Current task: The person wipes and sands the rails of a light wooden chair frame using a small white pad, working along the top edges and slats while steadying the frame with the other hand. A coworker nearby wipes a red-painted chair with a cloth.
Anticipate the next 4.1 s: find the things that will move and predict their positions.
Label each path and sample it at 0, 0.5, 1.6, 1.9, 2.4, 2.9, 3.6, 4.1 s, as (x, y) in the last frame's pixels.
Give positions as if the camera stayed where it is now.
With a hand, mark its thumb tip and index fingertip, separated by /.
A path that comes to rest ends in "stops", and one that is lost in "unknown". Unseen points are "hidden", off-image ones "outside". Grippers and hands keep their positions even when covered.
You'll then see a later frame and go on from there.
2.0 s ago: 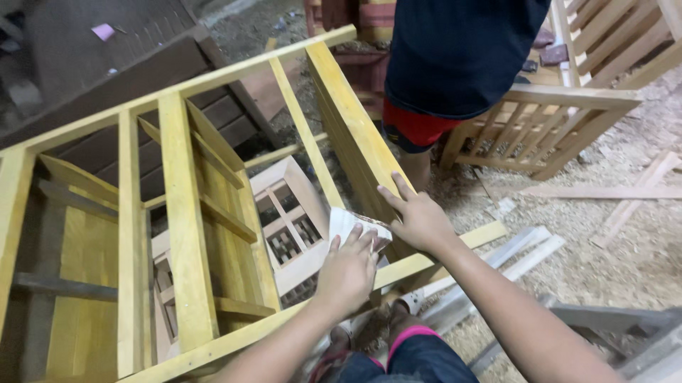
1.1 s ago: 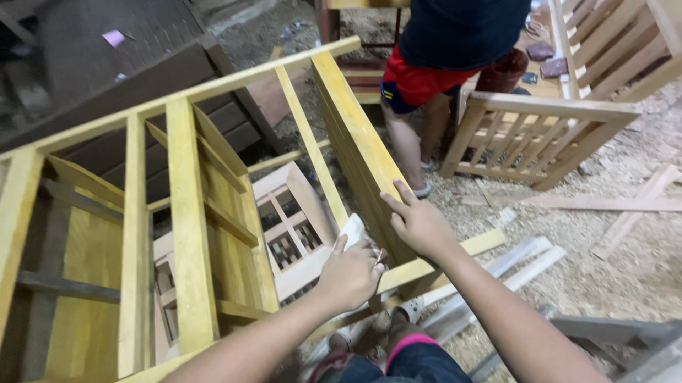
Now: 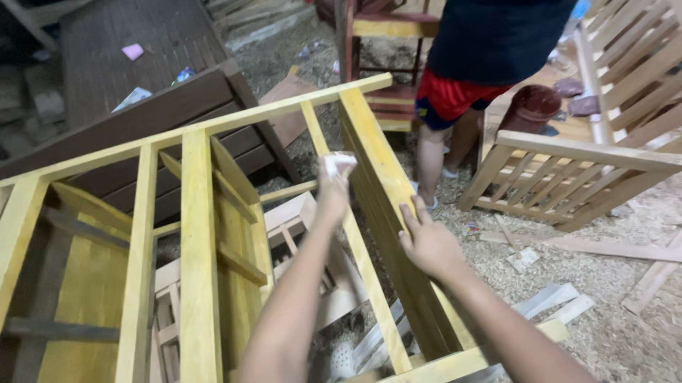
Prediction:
small white sanding pad: (339, 165) (335, 169) (331, 163) (346, 210) (320, 138) (314, 115) (323, 149) (323, 149)
left hand: (344, 176)/(331, 158) (343, 176)/(345, 169) (336, 178)/(330, 165) (346, 224)/(335, 203) (327, 157)/(317, 141) (319, 126)/(311, 114) (322, 154)/(315, 141) (320, 155)/(315, 144)
right hand: (402, 232)/(405, 203) (386, 212)/(390, 176) (378, 202)/(379, 165) (378, 205)/(379, 167) (374, 200)/(377, 164) (363, 163)/(359, 132) stops

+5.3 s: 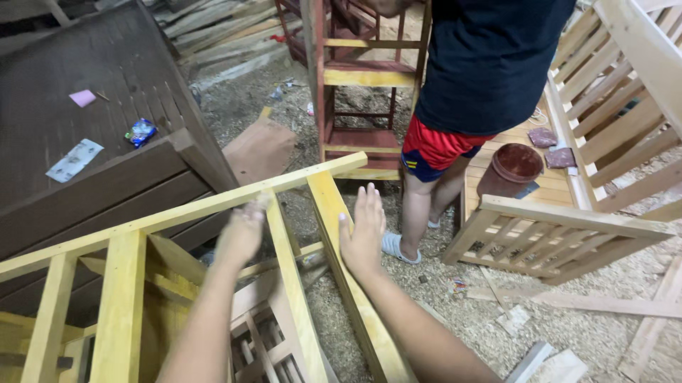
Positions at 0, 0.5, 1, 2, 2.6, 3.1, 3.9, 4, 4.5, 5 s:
small white sanding pad: (259, 202) (186, 202) (284, 204) (268, 219) (213, 210) (287, 219) (277, 195) (278, 203) (281, 220) (286, 227)
left hand: (258, 210)/(260, 203) (191, 216)/(175, 201) (283, 217)/(281, 201) (268, 224)/(269, 206) (220, 222)/(213, 201) (297, 238)/(291, 215) (287, 209)/(279, 191) (289, 221)/(282, 202) (295, 238)/(288, 213) (295, 252)/(289, 220)
right hand: (343, 218)/(364, 189) (317, 232)/(314, 199) (337, 219)/(341, 194) (334, 227)/(342, 197) (340, 204)/(348, 170) (327, 243)/(322, 206) (334, 248)/(321, 210) stops

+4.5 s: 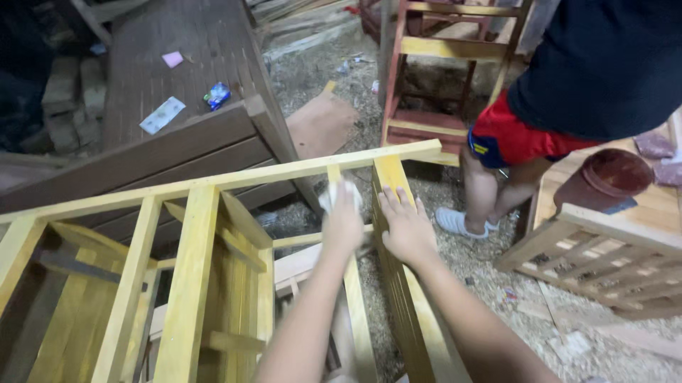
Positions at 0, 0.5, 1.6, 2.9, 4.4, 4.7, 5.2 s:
small white sanding pad: (341, 197) (345, 204) (345, 235) (335, 207) (346, 172) (368, 297) (364, 282)
left hand: (353, 216)/(348, 190) (350, 230)/(348, 198) (355, 239)/(350, 223) (351, 211)/(347, 209) (345, 184)/(341, 172) (355, 280)/(355, 262) (363, 302)/(351, 272)
right hand: (391, 232)/(384, 193) (390, 234)/(384, 195) (389, 233)/(381, 196) (390, 232)/(382, 195) (395, 234)/(388, 194) (390, 228)/(385, 190) (402, 264)/(401, 219)

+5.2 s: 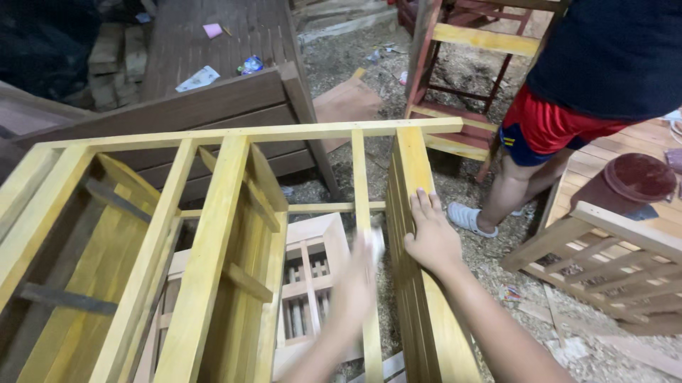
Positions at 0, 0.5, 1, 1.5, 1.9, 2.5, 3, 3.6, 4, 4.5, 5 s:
small white sanding pad: (373, 244) (374, 253) (369, 161) (383, 282) (376, 214) (363, 239) (371, 282) (366, 276) (366, 327) (360, 312) (360, 303)
left hand: (370, 261)/(362, 234) (375, 274)/(377, 242) (372, 171)/(369, 161) (386, 311)/(393, 282) (387, 228)/(381, 199) (374, 253)/(375, 225) (375, 307)/(378, 269) (393, 299)/(383, 263) (400, 347)/(389, 308) (396, 337)/(395, 302) (393, 333)/(400, 298)
right hand: (411, 234)/(416, 192) (418, 278)/(421, 231) (422, 280)/(427, 232) (429, 284)/(433, 241) (428, 294)/(454, 255) (412, 293)/(437, 248) (411, 291)/(434, 250) (419, 310)/(438, 267) (422, 313)/(438, 271) stops

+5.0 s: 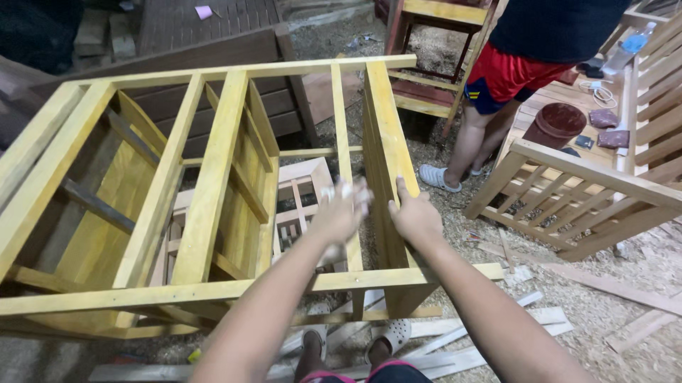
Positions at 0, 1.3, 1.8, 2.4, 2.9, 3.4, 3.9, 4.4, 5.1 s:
small white sanding pad: (342, 195) (352, 218) (349, 202) (340, 152) (343, 184) (360, 216) (388, 180) (391, 166) (401, 211)
left hand: (367, 212)/(372, 192) (368, 231)/(365, 210) (365, 220)/(363, 196) (354, 168)/(350, 158) (364, 194)/(357, 177) (364, 226)/(365, 216) (401, 188)/(381, 175) (399, 178)/(386, 164) (411, 213)/(389, 194)
right hand: (391, 204)/(402, 176) (390, 208)/(401, 180) (388, 212)/(399, 183) (388, 212)/(400, 183) (389, 205)/(400, 178) (400, 195)/(414, 172) (418, 209)/(411, 216) (416, 217)/(409, 232) (417, 215)/(411, 231)

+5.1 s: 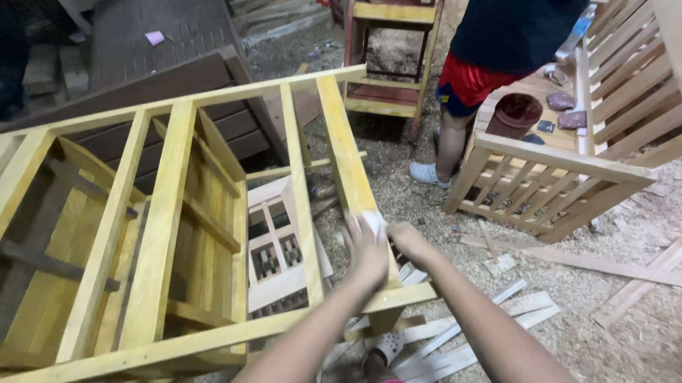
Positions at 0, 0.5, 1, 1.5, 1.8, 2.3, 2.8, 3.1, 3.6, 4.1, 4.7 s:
small white sanding pad: (370, 224) (360, 199) (366, 229) (371, 225) (362, 240) (360, 230) (360, 220) (352, 203) (354, 221) (353, 225) (364, 271)
left hand: (380, 225)/(356, 208) (377, 205)/(360, 189) (394, 240)/(390, 210) (395, 236)/(389, 215) (389, 256)/(397, 241) (386, 256)/(390, 249) (395, 257)/(389, 253) (395, 236)/(397, 237) (395, 254)/(394, 253) (388, 239)/(388, 216) (390, 293)/(399, 269)
right hand: (386, 226)/(382, 243) (384, 221)/(380, 234) (422, 259)/(432, 271) (420, 258)/(419, 251) (419, 261)/(419, 254) (420, 267)/(422, 265) (420, 268)/(427, 276) (419, 270)/(428, 281) (417, 268)/(426, 279) (419, 263)/(427, 273) (418, 261)/(425, 270)

